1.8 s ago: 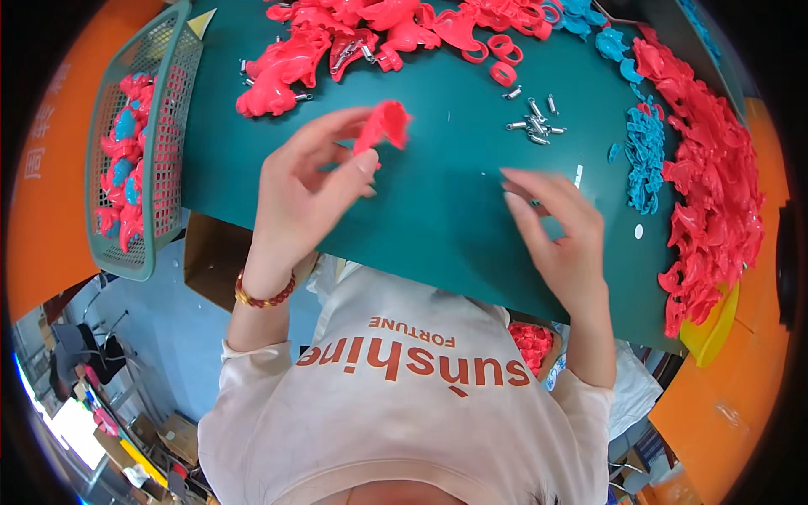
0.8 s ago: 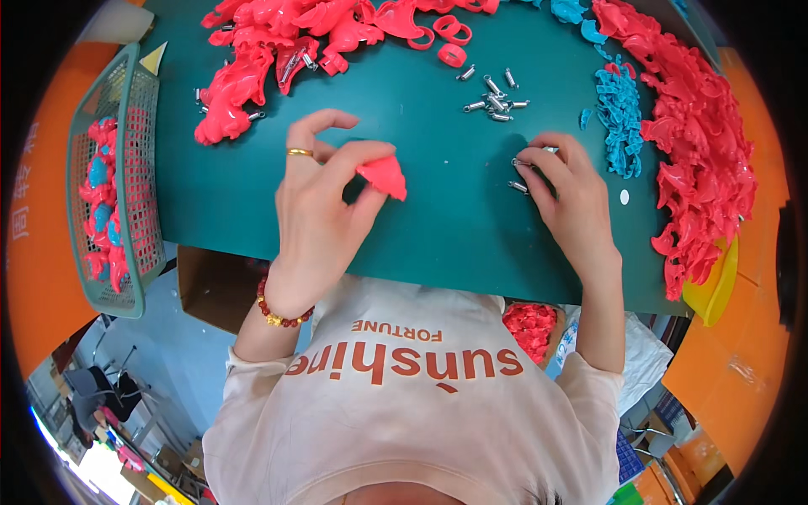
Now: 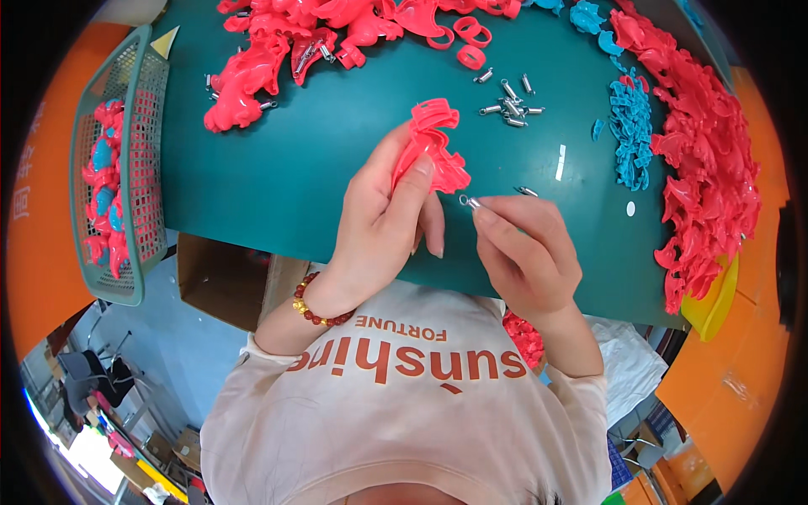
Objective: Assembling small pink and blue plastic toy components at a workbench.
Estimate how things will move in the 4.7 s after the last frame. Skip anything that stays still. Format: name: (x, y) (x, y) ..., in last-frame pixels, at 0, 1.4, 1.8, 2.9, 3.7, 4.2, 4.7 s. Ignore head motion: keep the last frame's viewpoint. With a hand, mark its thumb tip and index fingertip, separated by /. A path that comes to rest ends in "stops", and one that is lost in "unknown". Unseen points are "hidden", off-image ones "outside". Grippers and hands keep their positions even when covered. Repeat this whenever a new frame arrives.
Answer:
pink toy shell half: (429, 148) (423, 181) (471, 234) (469, 200) (460, 200) (436, 191) (419, 184)
small metal spring: (471, 202) hidden (489, 184) (477, 150) (510, 165) (492, 181) (469, 172)
small narrow blue plastic insert: hidden hidden hidden (490, 176) (497, 197) (465, 210) (447, 200)
rounded blue plastic cover: hidden hidden hidden hidden hidden (590, 18) (536, 34)
left hand: (431, 163)/(442, 133) (417, 202)/(420, 146) (445, 264)/(455, 214) (469, 230)/(451, 203) (464, 249)/(462, 194) (381, 162)/(432, 136) (354, 149)/(413, 137)
right hand: (481, 223)/(483, 214) (472, 209)/(469, 211) (501, 187)/(488, 168) (517, 196)/(522, 186) (498, 226)/(493, 205) (562, 54)/(561, 47) (550, 49)/(550, 35)

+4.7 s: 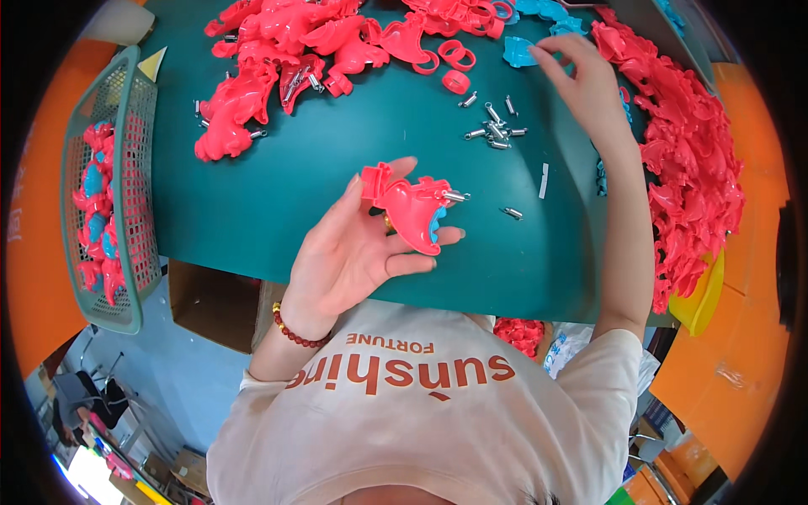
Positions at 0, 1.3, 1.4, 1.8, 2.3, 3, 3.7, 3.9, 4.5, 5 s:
pink toy shell half: (408, 208) (434, 209) (431, 210) (425, 207) (424, 214) (423, 235) (425, 226) (349, 185) (363, 183) (366, 191)
small metal spring: (456, 196) hidden hidden hidden hidden hidden (417, 166) (318, 129) (339, 138) (345, 145)
small narrow blue plastic insert: (436, 223) (464, 230) (459, 229) (453, 226) (450, 233) (456, 246) (444, 195) (357, 139) (373, 145) (376, 154)
rounded blue plastic cover: (519, 52) (425, 180) (422, 179) (423, 176) (426, 183) (422, 214) (399, 211) (309, 182) (334, 181) (350, 190)
pink toy shell half: (404, 39) (404, 39) (404, 39) (404, 39) (404, 39) (404, 39) (402, 36) (450, 97) (409, 162) (409, 162)
left hand: (344, 176)/(401, 162) (379, 170)/(451, 182) (375, 170)/(446, 182) (369, 167)/(440, 181) (369, 172)/(434, 187) (366, 169)/(426, 193) (371, 211)/(421, 180) (286, 193)/(342, 150) (304, 192)/(350, 153) (308, 202)/(350, 167)
right hand: (532, 65)/(532, 51) (472, 197)/(455, 181) (466, 181)/(452, 171) (455, 173)/(438, 159) (451, 189)/(438, 168) (459, 213)/(436, 192) (440, 64)/(425, 37) (472, 95)/(469, 80) (615, 107)/(614, 84) (655, 172)/(654, 153)

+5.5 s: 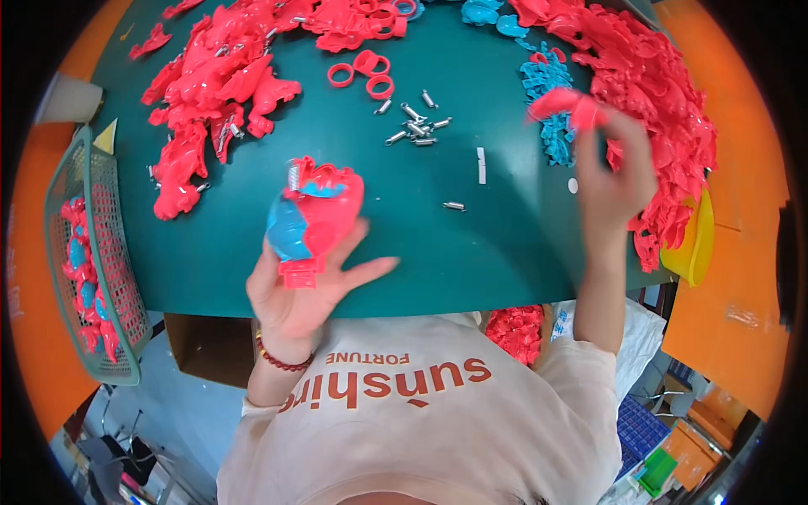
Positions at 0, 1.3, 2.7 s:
pink toy shell half: (321, 225) (358, 249) (370, 266)
small metal spring: (294, 177) (337, 184) (389, 188)
small narrow blue plastic insert: (322, 189) (379, 212) hidden
rounded blue plastic cover: (287, 230) (318, 247) (393, 252)
pink toy shell half: (564, 109) (431, 212) (421, 250)
left hand: (260, 245)/(304, 192) (294, 262)/(340, 186) (396, 313)/(372, 203)
right hand: (575, 122)/(586, 111) (429, 250)/(427, 144) (411, 286)/(390, 183)

